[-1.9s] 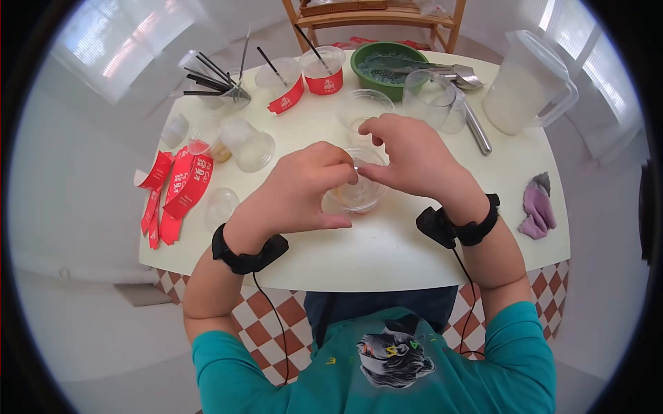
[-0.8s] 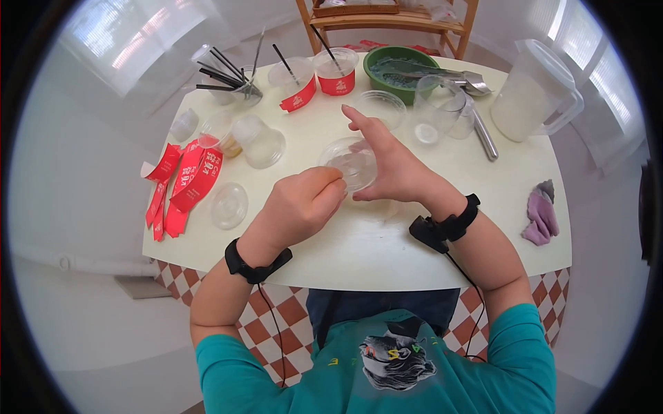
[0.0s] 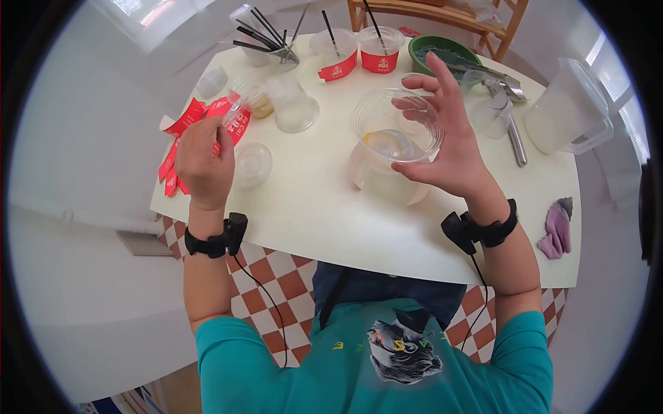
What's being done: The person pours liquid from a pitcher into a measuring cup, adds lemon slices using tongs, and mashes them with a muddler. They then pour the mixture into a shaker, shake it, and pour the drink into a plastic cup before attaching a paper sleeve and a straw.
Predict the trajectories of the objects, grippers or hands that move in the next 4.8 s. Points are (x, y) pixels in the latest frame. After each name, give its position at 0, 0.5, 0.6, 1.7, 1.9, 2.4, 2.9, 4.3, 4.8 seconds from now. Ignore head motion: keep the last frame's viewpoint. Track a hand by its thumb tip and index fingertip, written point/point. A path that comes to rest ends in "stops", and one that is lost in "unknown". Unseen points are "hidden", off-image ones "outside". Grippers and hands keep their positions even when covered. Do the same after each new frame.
clear plastic lid: (237, 110) (248, 162) stops
clear plastic cup: (395, 129) (445, 92) (452, 87) (422, 92) (413, 88) (405, 84) (405, 86) (283, 116) (287, 99)
red paper cup sleeve: (388, 176) (388, 176) (388, 176) (351, 164) (350, 166) (350, 167) (350, 168) (357, 177) (349, 154)
left hand: (223, 128)/(223, 120) (271, 178)/(265, 165) (284, 172)/(275, 157) (339, 165)/(340, 160) (340, 163)/(342, 158) (339, 161)/(341, 155) (340, 161)/(341, 158) (341, 172)/(348, 169) (339, 161)/(341, 157)
right hand: (395, 163)/(420, 59) (438, 124)/(498, 32) (443, 116)/(503, 32) (426, 98)/(393, 28) (426, 96)/(381, 42) (408, 78)/(363, 64) (407, 77)/(360, 67) (297, 95)/(259, 123) (305, 77)/(295, 70)

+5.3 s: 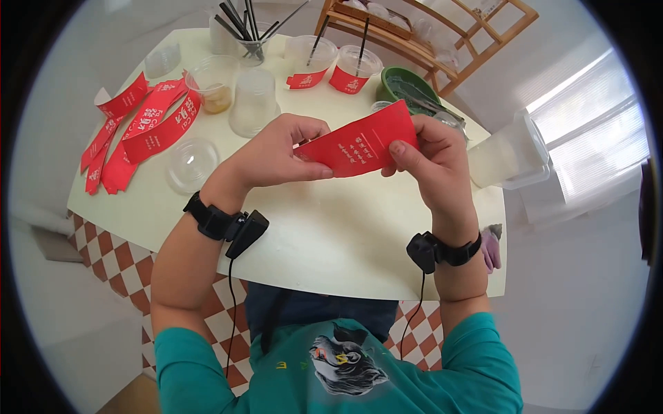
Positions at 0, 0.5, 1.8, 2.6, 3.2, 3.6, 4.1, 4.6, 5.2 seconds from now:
red paper cup sleeve: (358, 143) (410, 111) (131, 93) hidden hidden hidden hidden hidden hidden
red paper cup sleeve: (348, 81) (348, 81) (348, 81) (348, 81) (358, 85) (358, 87) (338, 123) (369, 202) (389, 209)
clear plastic cup: (354, 69) (354, 69) (354, 69) (354, 69) (364, 73) (365, 75) (344, 106) (379, 188) (394, 194)
clear plastic lid: (358, 59) (358, 59) (358, 59) (358, 59) (370, 63) (370, 64) (348, 94) (381, 179) (397, 189)
black straw: (363, 45) (363, 45) (363, 45) (363, 45) (364, 39) (362, 41) (336, 77) (380, 155) (396, 156)
left hand: (326, 172)/(330, 159) (319, 145)/(323, 135) (114, 114)/(118, 106) (245, 74)/(243, 69) (364, 80)/(369, 70) (359, 71)/(363, 71) (325, 113)/(334, 104) (344, 191)/(361, 186) (386, 166)/(387, 154)
right hand: (391, 143)/(382, 135) (487, 116)/(479, 105) (439, 134)/(435, 129) (499, 121)/(490, 116) (492, 123)/(486, 121) (485, 122)/(481, 122) (461, 124)/(458, 123) (394, 158)/(392, 148) (410, 153)/(407, 143)

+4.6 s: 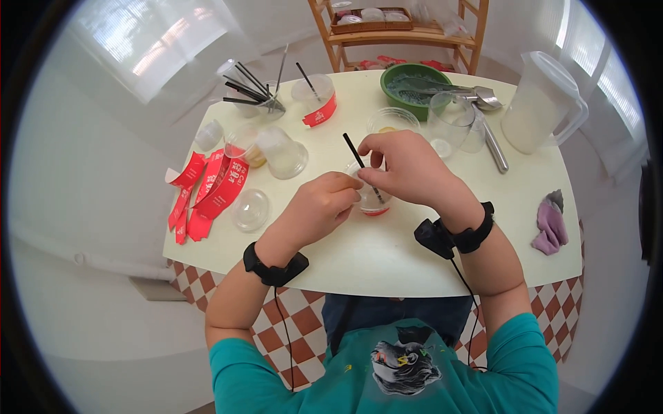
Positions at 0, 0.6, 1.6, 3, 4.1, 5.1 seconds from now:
clear plastic cup: (372, 195) (377, 197) (377, 197) (377, 197) (377, 197) (356, 191)
clear plastic lid: (371, 186) (378, 192) (378, 192) (378, 192) (378, 192) (348, 183)
black straw: (363, 167) (371, 162) (232, 71) (302, 140) hidden hidden
left hand: (347, 204)/(354, 198) (369, 174)/(368, 163) (231, 72)/(229, 74) (330, 148)/(332, 146) (303, 120)/(294, 106) (340, 212)/(342, 198)
right hand: (368, 166)/(370, 156) (367, 159)/(369, 150) (390, 224)/(358, 174) (390, 224)/(360, 165) (394, 223)/(362, 167) (356, 211)/(327, 139)

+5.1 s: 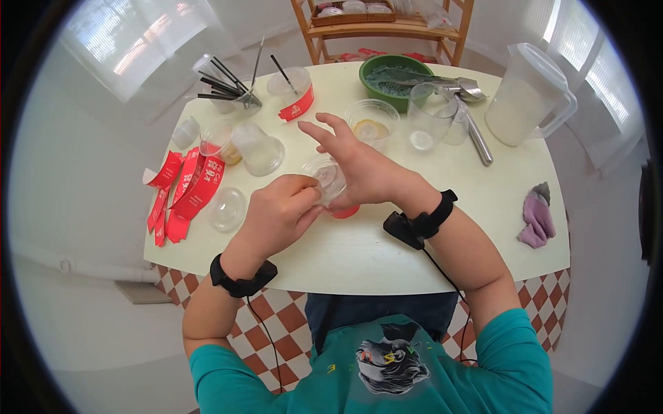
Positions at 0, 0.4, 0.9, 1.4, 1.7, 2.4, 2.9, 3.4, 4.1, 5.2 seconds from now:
red paper cup sleeve: (343, 210) (339, 212) (318, 214) (317, 212) (317, 212) (308, 196) (309, 198) stops
clear plastic cup: (331, 187) (328, 189) (320, 192) (314, 178) (313, 169) (396, 111) (388, 107) (368, 115) (363, 116) (242, 138)
clear plastic lid: (323, 179) (319, 181) (302, 168) (227, 206) stops
left hand: (316, 209)/(318, 195) (314, 207)/(315, 197) (275, 192)/(273, 188) (220, 212)/(216, 212) (240, 223)/(229, 212) (321, 204)/(318, 161) (321, 221)/(323, 168) (321, 218)/(323, 170) (319, 217)/(323, 175) (317, 216)/(321, 177)
right hand: (333, 208)/(301, 133) (332, 208)/(301, 129) (328, 207)/(299, 130) (324, 202)/(297, 132) (320, 200)/(304, 109) (379, 126)/(402, 64) (376, 124)/(377, 72) (366, 105)/(348, 100) (360, 101)/(322, 104) (233, 128)/(213, 128)

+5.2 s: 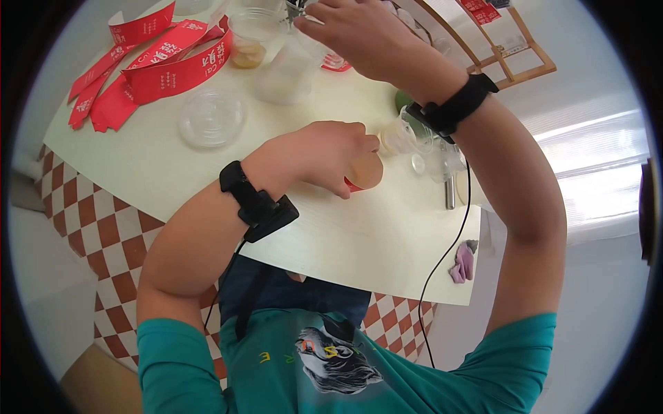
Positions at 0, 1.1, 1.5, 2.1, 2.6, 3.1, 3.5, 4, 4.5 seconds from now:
red paper cup sleeve: (363, 173) (365, 175) (367, 174) (382, 151) (397, 166) (392, 167) (389, 163) (380, 162) (374, 160)
clear plastic cup: (297, 50) (287, 70) (297, 78) (303, 73) stops
left hand: (342, 188)/(365, 152) (351, 188)/(367, 153) (350, 188)/(365, 152) (372, 145)/(362, 132) (371, 154)/(366, 154) (366, 159)/(361, 155) (363, 159)/(361, 153) stops
right hand: (335, 38)/(313, 16) (315, 51)/(308, 47) (316, 65)/(303, 60) (388, 159)/(391, 147) (396, 167)/(397, 163) (387, 160)/(392, 164) (387, 160)/(389, 161) (383, 163)/(386, 157) (378, 169)/(378, 158)

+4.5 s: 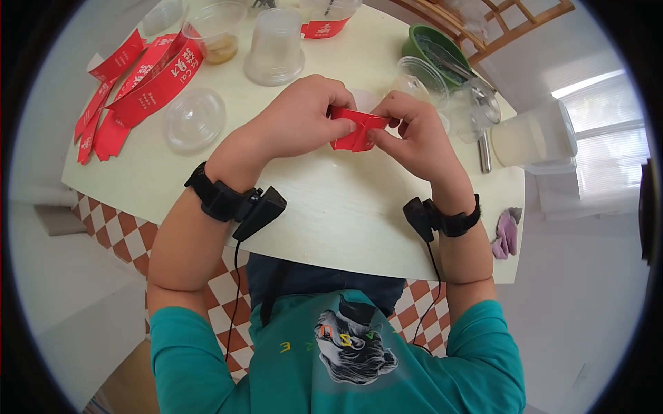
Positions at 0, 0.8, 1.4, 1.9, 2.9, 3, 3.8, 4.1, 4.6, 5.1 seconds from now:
red paper cup sleeve: (356, 128) (325, 111) (119, 47) (130, 78) hidden hidden hidden hidden hidden hidden
clear plastic cup: (328, 12) (328, 12) (328, 12) (328, 12) (328, 12) (328, 12) (353, 57) (368, 93) (352, 131) (351, 130)
clear plastic lid: outside outside outside outside outside outside (355, 45) (374, 82) (356, 124) (356, 124)
black straw: outside outside outside outside outside outside (377, 32) (386, 67) (401, 111) outside
left hand: (346, 126)/(343, 123) (183, 50)/(174, 50) (80, 72)/(79, 64) (94, 96)/(98, 83) outside outside (374, 17)/(364, 16) (380, 50)/(370, 49) (397, 97)/(388, 90) outside
right hand: (373, 137)/(372, 123) (463, 89)/(445, 67) (419, 122)/(408, 113) (411, 133)/(402, 126) (538, 127)/(529, 119) (544, 127)/(533, 120) (483, 103)/(474, 98) (422, 117)/(428, 89) (376, 167)/(389, 104) (379, 173)/(389, 106)

